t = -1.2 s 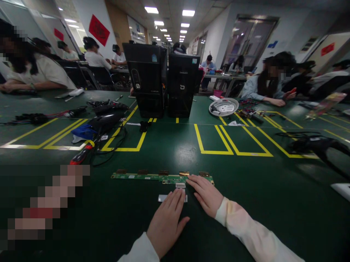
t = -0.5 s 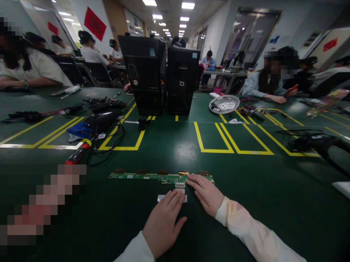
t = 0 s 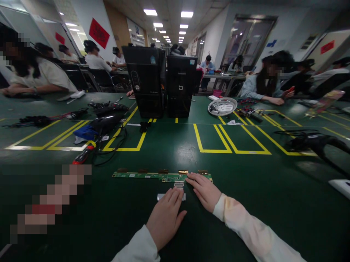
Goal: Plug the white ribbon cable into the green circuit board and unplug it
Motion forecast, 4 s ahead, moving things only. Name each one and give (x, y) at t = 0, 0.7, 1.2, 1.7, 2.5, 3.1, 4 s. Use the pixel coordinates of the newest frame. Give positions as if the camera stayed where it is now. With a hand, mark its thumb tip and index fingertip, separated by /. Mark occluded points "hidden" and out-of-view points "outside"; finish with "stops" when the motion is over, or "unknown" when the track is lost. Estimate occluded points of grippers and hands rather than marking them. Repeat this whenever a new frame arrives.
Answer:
long green circuit board: (163, 176) (163, 176) (163, 176) (163, 175) (164, 175) (164, 174) (227, 181)
white ribbon cable: (161, 197) (162, 197) (162, 196) (161, 194) (164, 206) (164, 206) (215, 199)
left hand: (185, 210)/(185, 192) (187, 209)/(185, 191) (183, 208)/(185, 190) (185, 211)/(184, 189) (146, 198)/(151, 188) (144, 200)/(148, 189) (144, 200)/(148, 188)
right hand: (196, 189)/(186, 181) (195, 191)/(186, 180) (196, 193)/(186, 181) (196, 193)/(186, 180) (192, 195)/(183, 184) (187, 208)/(178, 187) (241, 219)/(236, 198)

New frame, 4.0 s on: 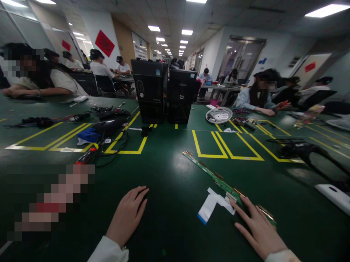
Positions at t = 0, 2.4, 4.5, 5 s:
long green circuit board: (223, 185) (290, 181) (285, 178) (256, 175)
white ribbon cable: (212, 202) (275, 185) (161, 212) (161, 212)
right hand: (237, 221)/(232, 201) (291, 195)/(295, 195) (286, 189)/(294, 186) unknown

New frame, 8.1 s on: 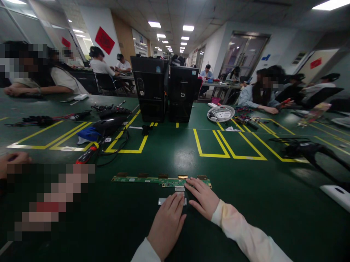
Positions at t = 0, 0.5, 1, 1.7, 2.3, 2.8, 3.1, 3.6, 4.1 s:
long green circuit board: (162, 180) (162, 180) (162, 180) (162, 180) (162, 180) (163, 179) (163, 180) (163, 179) (184, 181)
white ribbon cable: (162, 202) (162, 203) (162, 202) (161, 200) (161, 199) (165, 210) (165, 210) (165, 210) (181, 209)
left hand: (182, 214)/(186, 198) (183, 214)/(186, 198) (185, 214)/(185, 197) (187, 217)/(185, 194) (188, 216)/(186, 193) (145, 208)/(145, 191) (146, 206)/(145, 191) stops
right hand: (190, 202)/(185, 185) (189, 202)/(185, 185) (190, 202)/(184, 187) (193, 203)/(184, 187) (193, 202)/(184, 187) (192, 197)/(184, 188) (186, 208)/(178, 194) (187, 206)/(179, 192) (205, 218)/(197, 195)

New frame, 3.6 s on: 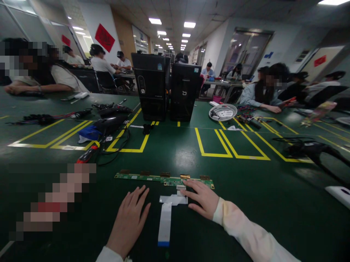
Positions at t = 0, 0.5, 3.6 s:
long green circuit board: (165, 179) (186, 181) (294, 183)
white ribbon cable: (167, 210) (183, 209) (258, 187)
right hand: (189, 207)/(181, 192) (207, 219)/(199, 196) (275, 193)/(270, 184)

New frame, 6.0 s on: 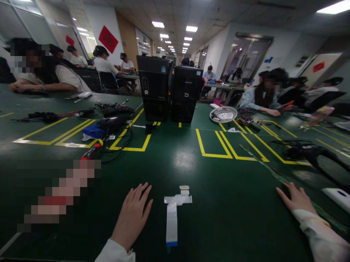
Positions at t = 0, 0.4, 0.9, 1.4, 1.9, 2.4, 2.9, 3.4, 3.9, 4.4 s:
long green circuit board: (282, 180) (276, 180) (271, 183) (254, 182) (204, 175) (174, 179) (175, 179) (166, 179) stops
white ribbon cable: (173, 210) (173, 210) (173, 210) (173, 210) (173, 210) (173, 210) (173, 210) (173, 210) (173, 210) (167, 200)
left hand: (150, 201)/(151, 187) (150, 201)/(151, 187) (151, 201)/(151, 187) (151, 201)/(151, 186) (150, 201)/(151, 187) (150, 201)/(151, 187) (151, 200)/(151, 187) (151, 200)/(151, 187) (168, 202)/(172, 191) (190, 211)/(192, 197)
right hand: (280, 188)/(284, 185) (284, 189)/(287, 186) (283, 189)/(284, 184) (264, 189)/(264, 181) (208, 188)/(213, 176) (181, 192)/(186, 177) (206, 190)/(200, 178) (194, 200)/(190, 183) stops

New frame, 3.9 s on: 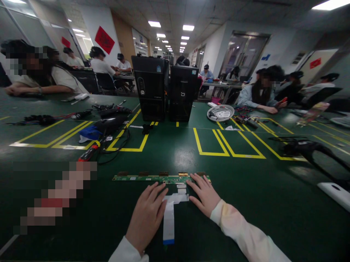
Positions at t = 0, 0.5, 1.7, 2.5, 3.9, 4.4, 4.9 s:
white ribbon cable: (170, 209) (165, 199) (168, 231) (166, 224) (165, 230) (167, 207) (167, 206)
left hand: (165, 200)/(168, 189) (187, 209)/(188, 195) (180, 212)/(186, 194) (178, 212)/(185, 192) (184, 205)/(187, 189) (143, 216)/(148, 198) (138, 211)/(140, 195)
right hand: (190, 197)/(186, 182) (190, 199)/(186, 183) (189, 200)/(185, 182) (190, 204)/(186, 182) (190, 204)/(186, 183) (190, 200)/(185, 184) (187, 208)/(179, 191)

